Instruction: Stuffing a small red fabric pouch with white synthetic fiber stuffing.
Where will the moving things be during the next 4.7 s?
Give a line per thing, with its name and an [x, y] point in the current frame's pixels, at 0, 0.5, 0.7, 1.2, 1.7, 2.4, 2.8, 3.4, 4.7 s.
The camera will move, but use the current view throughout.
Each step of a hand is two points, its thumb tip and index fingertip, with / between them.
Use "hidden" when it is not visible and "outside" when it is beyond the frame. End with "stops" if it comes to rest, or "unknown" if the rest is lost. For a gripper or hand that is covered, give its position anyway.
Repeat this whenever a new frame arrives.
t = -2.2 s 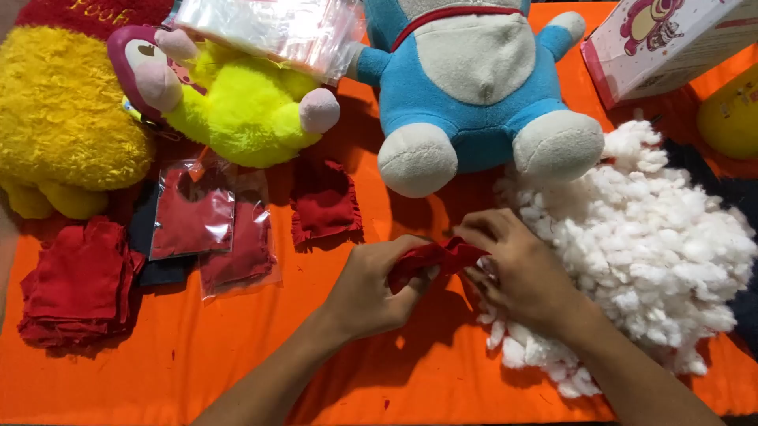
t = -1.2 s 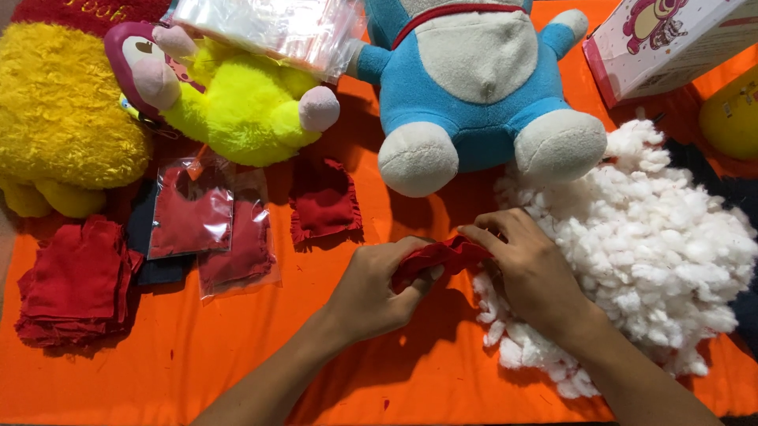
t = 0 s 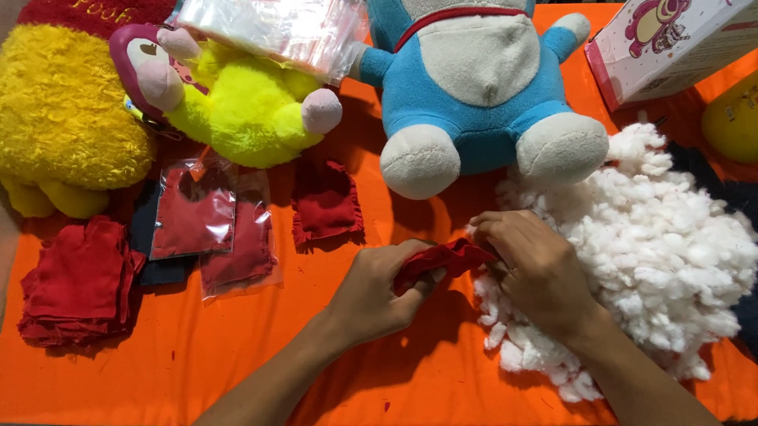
small red fabric pouch: [443, 260] [442, 261] [442, 261] [442, 260] [444, 256] [448, 269] [447, 269] [450, 274] [455, 277]
left hand: [435, 271]/[446, 258] [433, 273]/[446, 258] [434, 273]/[446, 260] [432, 276]/[446, 259] [442, 271]/[450, 243] [446, 280]/[457, 254] [446, 280]/[457, 252] [444, 284]/[457, 258] [450, 289]/[460, 266]
right hand: [481, 235]/[473, 230] [484, 238]/[469, 221] [492, 232]/[476, 225] [500, 232]/[485, 214] [489, 240]/[485, 234] [472, 280]/[471, 278] [464, 280]/[471, 274] [456, 297]/[481, 295] [460, 297]/[466, 295]

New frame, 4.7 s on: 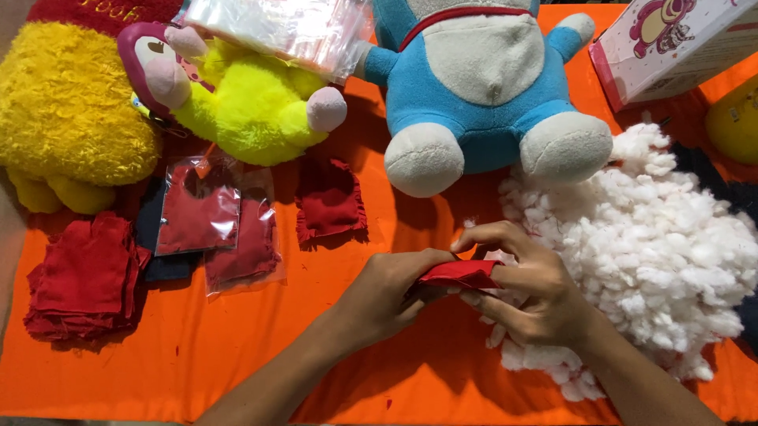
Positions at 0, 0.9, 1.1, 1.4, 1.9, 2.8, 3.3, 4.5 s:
small red fabric pouch: [457, 275] [445, 253] stops
left hand: [452, 286]/[462, 263] [435, 268]/[445, 248] [431, 267]/[445, 248] [433, 266]/[442, 250] [435, 266]/[443, 251] [439, 265]/[443, 256] [439, 262]/[441, 257] [439, 259]/[433, 259]
right hand: [461, 293]/[468, 291] [512, 241]/[515, 234] [472, 268]/[476, 261] [475, 250]/[461, 241] [472, 258]/[465, 249] [467, 260]/[469, 255] [472, 258]/[481, 269] [489, 226]/[473, 218]

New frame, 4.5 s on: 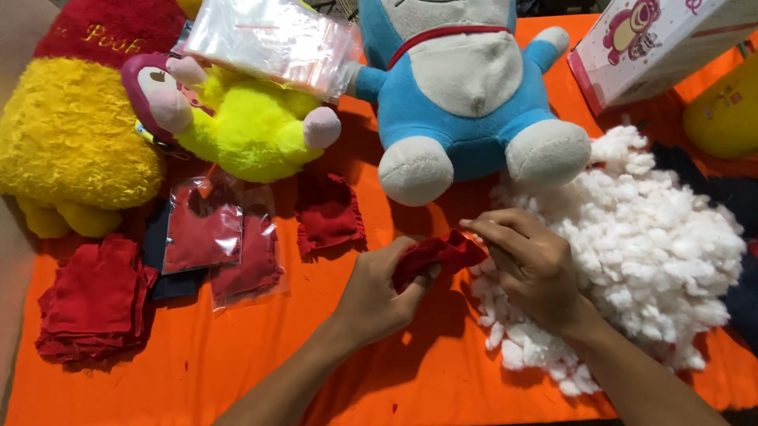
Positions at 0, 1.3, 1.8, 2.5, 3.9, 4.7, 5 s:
small red fabric pouch: [438, 256] [447, 271] [450, 272] [458, 275] [451, 269] stops
left hand: [437, 264]/[430, 264] [448, 284]/[451, 261] [450, 288]/[459, 266] [446, 289]/[462, 266] [444, 284]/[453, 261] [434, 289]/[449, 263] [446, 285]/[451, 267]
right hand: [482, 231]/[467, 224] [470, 282]/[466, 255] [467, 285]/[456, 266] [495, 294]/[460, 272] [470, 288]/[477, 277] [475, 296]/[463, 284] [474, 289]/[470, 277]

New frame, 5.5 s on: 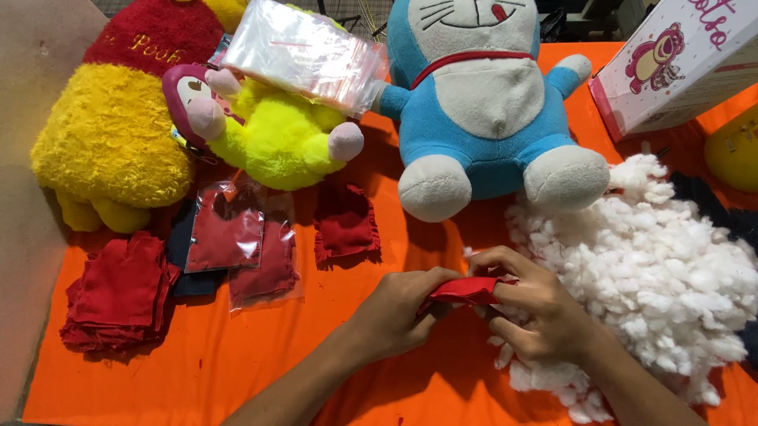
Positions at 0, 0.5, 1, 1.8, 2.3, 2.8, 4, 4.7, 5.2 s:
small red fabric pouch: [463, 291] [461, 291] [458, 289] [458, 292] [451, 277] [448, 272] [450, 269] [459, 280] [454, 286]
tuft of white fiber stuffing: hidden hidden hidden hidden hidden hidden hidden [509, 273] [494, 279]
left hand: [452, 304]/[465, 284] [447, 306]/[460, 281] [443, 306]/[460, 277] [445, 301]/[461, 275] [448, 294]/[460, 265] [446, 287]/[456, 269] [444, 282]/[439, 275] [449, 300]/[464, 271] [451, 303]/[468, 275]
right hand: [487, 313]/[478, 306] [479, 311]/[483, 296] [473, 293]/[481, 285] [478, 294]/[480, 296] [491, 279]/[478, 252] [475, 287]/[484, 287] [497, 263]/[487, 275] [515, 271]/[502, 283] [491, 278]/[490, 275]

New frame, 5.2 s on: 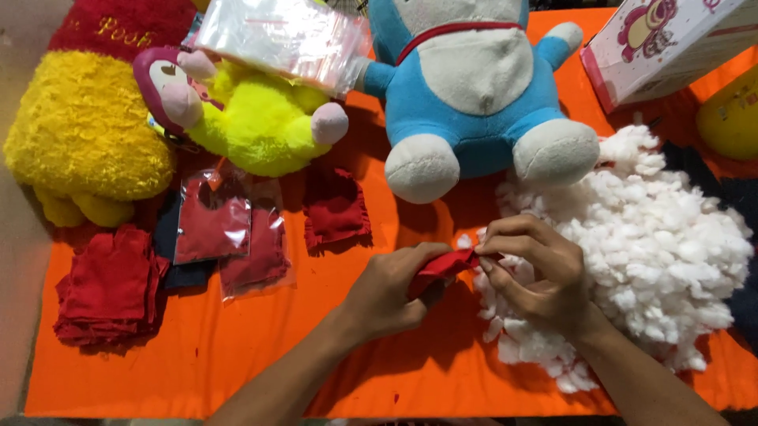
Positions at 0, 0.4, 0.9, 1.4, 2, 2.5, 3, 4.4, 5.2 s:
tuft of white fiber stuffing: [484, 257] [507, 255] [487, 237] [479, 261] hidden hidden hidden hidden hidden
left hand: [443, 283]/[459, 254] [440, 280]/[456, 251] [441, 280]/[458, 249] [446, 287]/[455, 256] [440, 284]/[458, 253] [440, 281]/[455, 255] [447, 281]/[457, 259] [442, 269]/[446, 246] [443, 279]/[453, 246]
right hand: [482, 256]/[481, 253] [503, 248]/[490, 236] [488, 250]/[485, 239] [478, 271]/[488, 248] [465, 280]/[462, 276] [463, 288]/[477, 291] [468, 288]/[466, 287] [489, 236]/[474, 228] [474, 258]/[473, 246]

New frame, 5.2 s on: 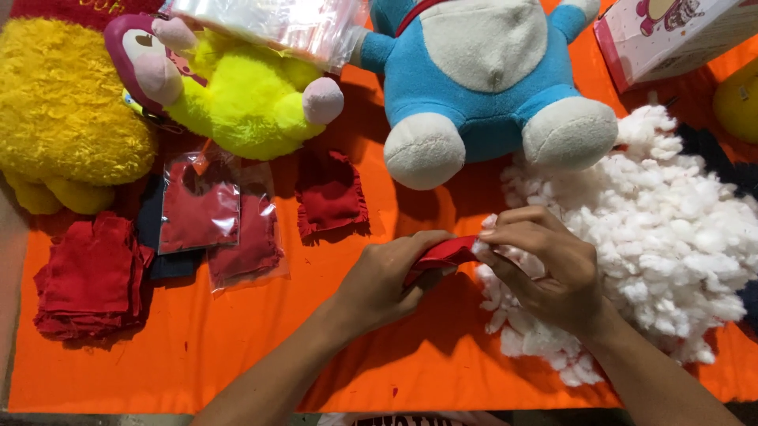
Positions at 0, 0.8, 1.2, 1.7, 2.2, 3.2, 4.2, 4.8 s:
small red fabric pouch: [443, 253] [450, 261] [451, 261] [445, 249] [447, 255] [451, 258] stops
left hand: [444, 268]/[455, 235] [445, 270]/[457, 242] [434, 271]/[451, 252] [434, 266]/[446, 246] [441, 272]/[452, 246] stops
right hand: [479, 248]/[479, 235] [470, 280]/[461, 267] [503, 270]/[488, 276] [501, 245]/[493, 237] [483, 255]/[484, 240] [468, 278]/[467, 259] [478, 274]/[472, 257] [468, 282]/[470, 258]

